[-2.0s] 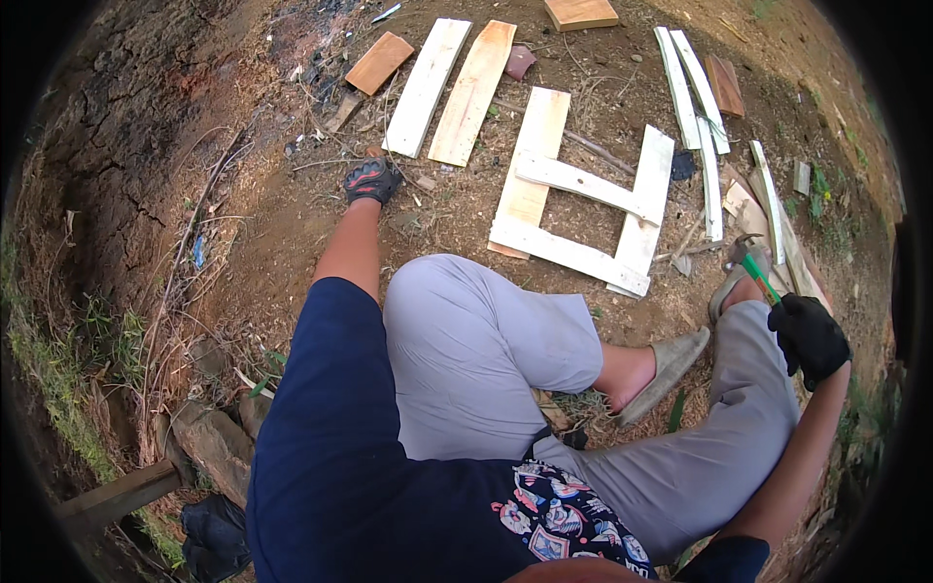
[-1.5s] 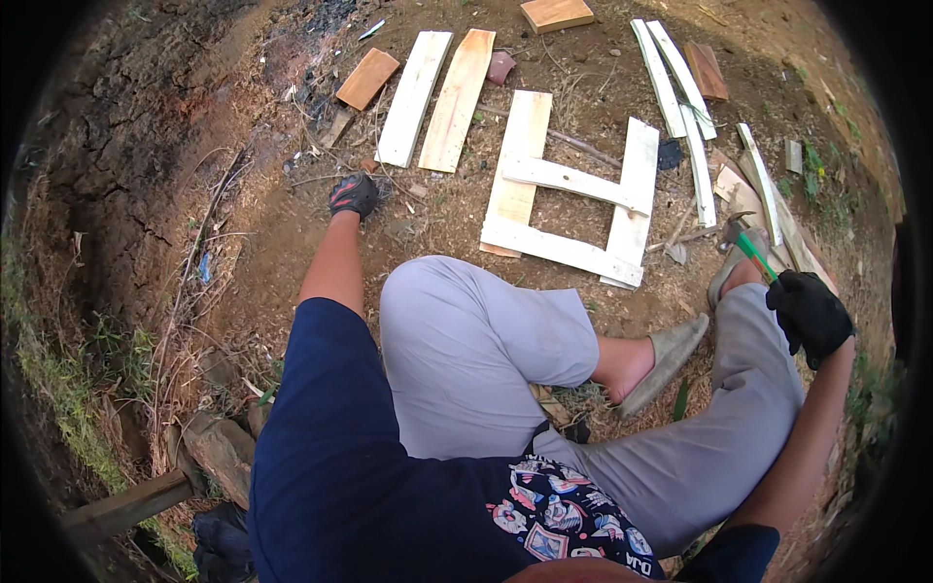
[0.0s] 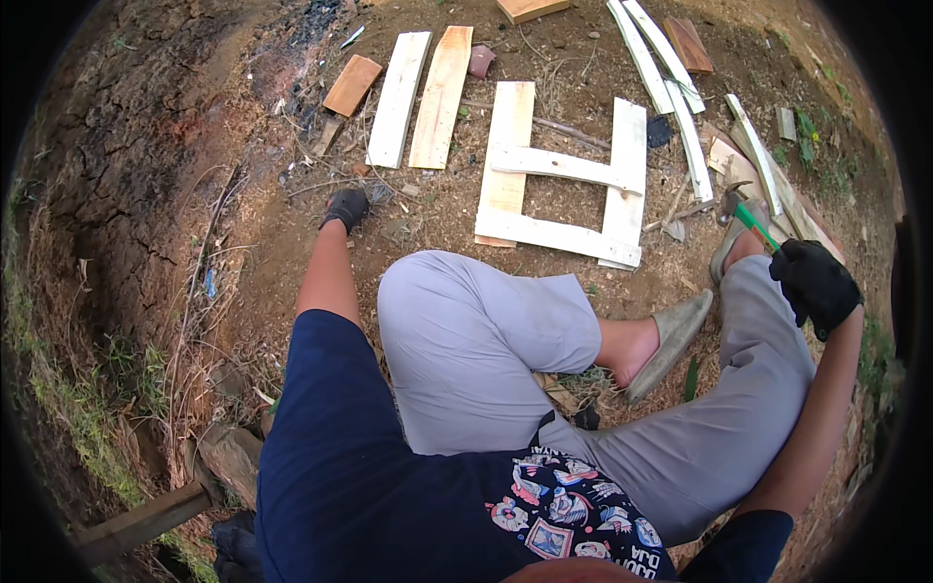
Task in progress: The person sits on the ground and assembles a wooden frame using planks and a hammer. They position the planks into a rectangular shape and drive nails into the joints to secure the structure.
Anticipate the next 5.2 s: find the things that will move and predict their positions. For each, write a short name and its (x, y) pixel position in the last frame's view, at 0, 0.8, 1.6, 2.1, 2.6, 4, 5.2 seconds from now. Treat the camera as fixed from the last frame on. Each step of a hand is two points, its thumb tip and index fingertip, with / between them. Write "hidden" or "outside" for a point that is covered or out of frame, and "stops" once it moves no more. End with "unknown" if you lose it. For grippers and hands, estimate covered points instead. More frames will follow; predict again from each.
green-handled claw hammer: (765, 233) (764, 232) (730, 201) (697, 154) (677, 159) (709, 173) (764, 211)
left hand: (342, 207)/(335, 205) (360, 182)/(356, 187) (460, 124)/(467, 124) (665, 215)/(664, 211) (666, 213)/(663, 216) (642, 203)/(638, 203) (625, 164)/(619, 157)
right hand: (770, 265)/(778, 279) (779, 266)/(785, 280) (748, 232)/(751, 246) (685, 191)/(689, 202) (678, 202)/(683, 215) (713, 223)/(709, 220) (757, 240)/(763, 256)

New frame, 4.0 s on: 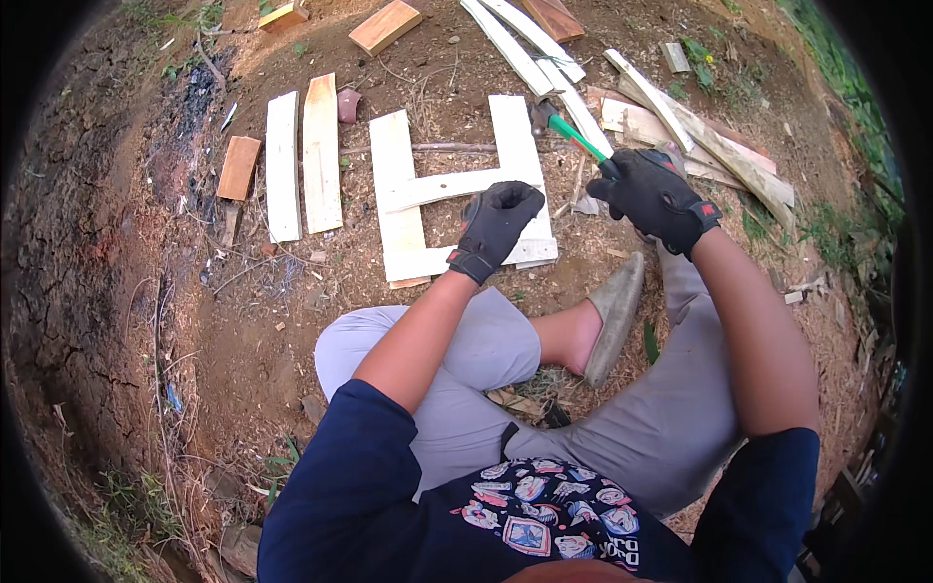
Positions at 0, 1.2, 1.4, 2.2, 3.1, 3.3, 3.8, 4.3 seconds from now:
green-handled claw hammer: (588, 146) (661, 159) (660, 161) (659, 164) (569, 196) (560, 193) (558, 199) (558, 200)
left hand: (531, 201)/(529, 201) (509, 164)/(503, 158) (511, 166)/(505, 159) (510, 171)/(508, 166) (530, 174)/(524, 171) stops
right hand: (608, 194)/(603, 193) (663, 191)/(676, 203) (661, 192)/(675, 202) (660, 192)/(672, 205) (568, 215)/(578, 212) (561, 214)/(570, 209) (557, 222)/(564, 217) (558, 225)/(567, 222)

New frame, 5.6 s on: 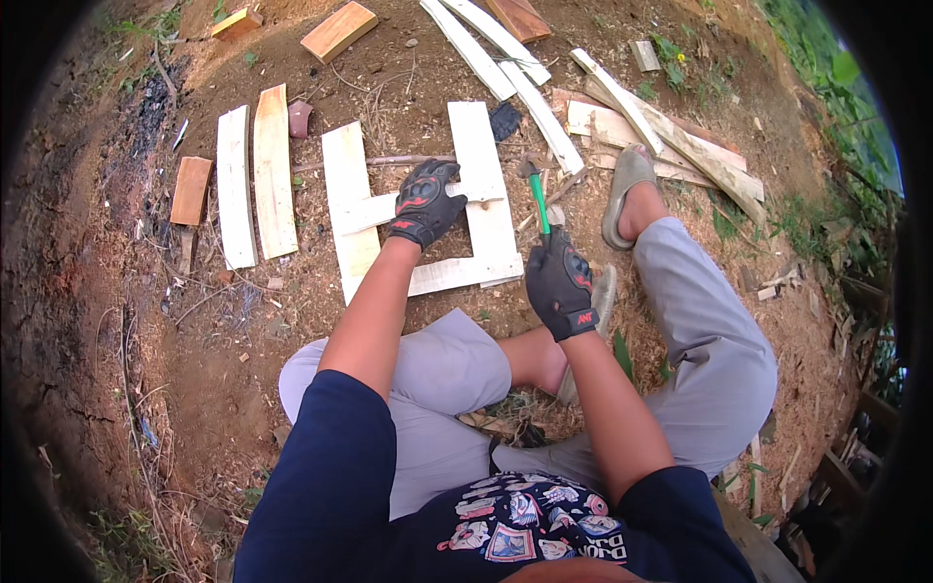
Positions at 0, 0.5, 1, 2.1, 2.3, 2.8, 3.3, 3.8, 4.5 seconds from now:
green-handled claw hammer: (542, 211) (530, 214) (525, 223) (529, 220) (545, 213) (519, 229) (522, 222) (548, 199) (524, 211)
left hand: (462, 200)/(455, 171) (446, 203)/(431, 182) stops
right hand: (539, 246)/(549, 238) (532, 249)/(539, 219) (525, 255)/(534, 229) (529, 255)/(540, 231) (531, 246)/(540, 225) (525, 251)/(532, 253) (523, 254)/(529, 253) (524, 238)/(530, 234) (524, 241)/(530, 245)

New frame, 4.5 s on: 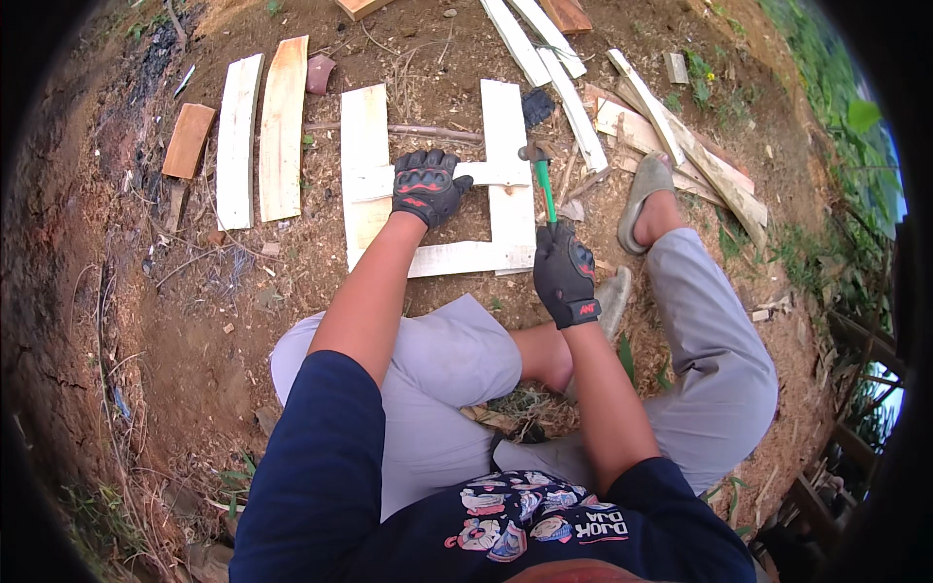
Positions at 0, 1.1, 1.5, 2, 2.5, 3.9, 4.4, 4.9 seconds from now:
green-handled claw hammer: (550, 201) (562, 207) (688, 133) (679, 106) (691, 89) (715, 90) (709, 87) (728, 96)
wooden plank frame: (437, 178) (437, 178) (436, 178) (468, 149) (480, 141) (522, 168) (521, 166) (475, 166)
left hand: (466, 181)/(453, 163) (469, 181)/(454, 163) (458, 187)/(447, 168) (470, 156)/(485, 135) (503, 156)/(517, 123) (519, 183)/(518, 155) (511, 174)/(519, 147) (477, 172)/(492, 152)
right hand: (547, 232)/(550, 237) (552, 232)/(554, 232) (681, 171)/(678, 194) (686, 135)/(693, 157) (680, 126)/(682, 142) (714, 107)/(708, 142) (715, 104)/(704, 146) (747, 105)/(717, 138)

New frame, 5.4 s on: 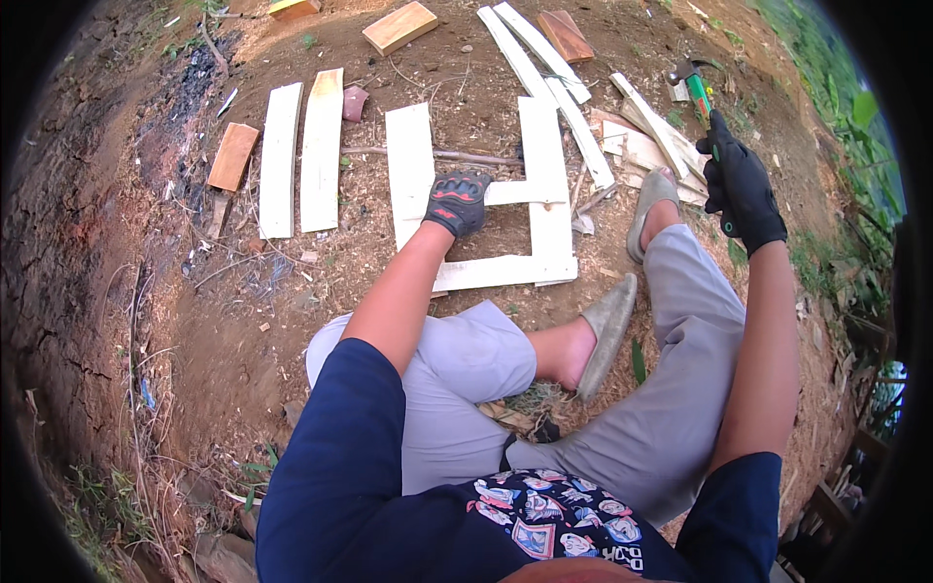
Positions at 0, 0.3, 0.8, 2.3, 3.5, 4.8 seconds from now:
green-handled claw hammer: (703, 105) (705, 107) (636, 143) (445, 217) (489, 181) (404, 198)
short pale wooden slat: (582, 131) (582, 131) (582, 131) (590, 120) (471, 118) (453, 112)
left hand: (476, 202)/(485, 184) (463, 201)/(471, 177) (502, 197)/(478, 167) (449, 167)/(454, 168) (514, 172)/(518, 178) (394, 144)/(411, 135)
right hand: (716, 119)/(703, 149) (717, 119)/(705, 154) (633, 172)/(643, 195) (617, 166)/(634, 151) (546, 136)/(539, 124) (452, 214)/(459, 183)

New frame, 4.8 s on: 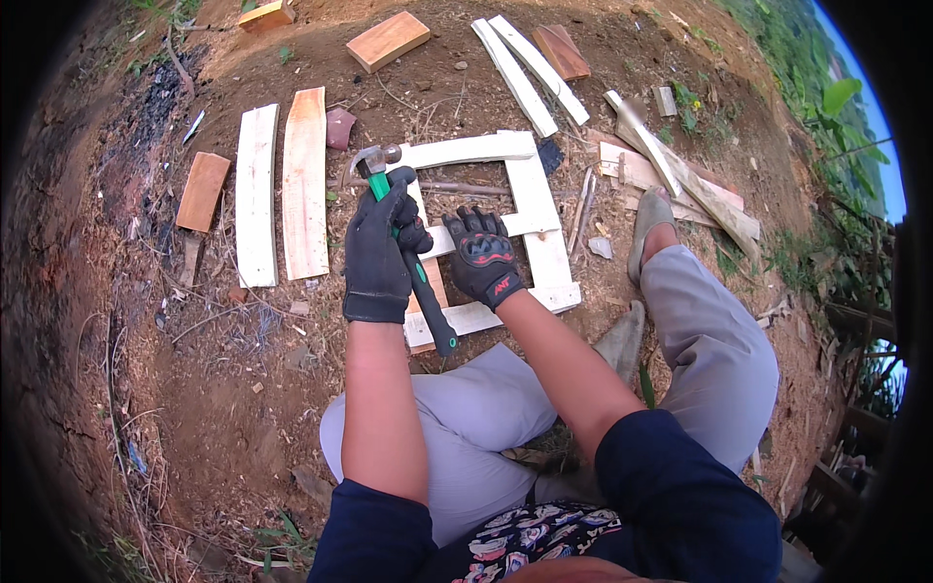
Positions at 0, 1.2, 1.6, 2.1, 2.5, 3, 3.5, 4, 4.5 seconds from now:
green-handled claw hammer: (408, 251) (312, 267) (331, 265) (305, 269) (308, 268) (308, 267) (315, 272) (330, 261) (347, 257)
wooden plank frame: (469, 236) (515, 196) (456, 167) stops
short pale wooden slat: (461, 149) (423, 229) (465, 257) stops
left hand: (394, 188)/(411, 174) (262, 203)/(275, 191) (293, 195)/(309, 185) (260, 201)/(269, 195) (280, 199)/(282, 195) (277, 199)/(284, 192) (317, 228)/(322, 229) (346, 232)/(350, 239) (358, 236)/(360, 242)
right hand: (446, 254)/(451, 219) (495, 182)/(501, 182) (453, 179)/(449, 159) (481, 259)/(465, 236) (471, 261)/(456, 237) (471, 261)/(459, 235) (509, 253)/(508, 220) (545, 272)/(559, 251) (536, 273)/(550, 249)

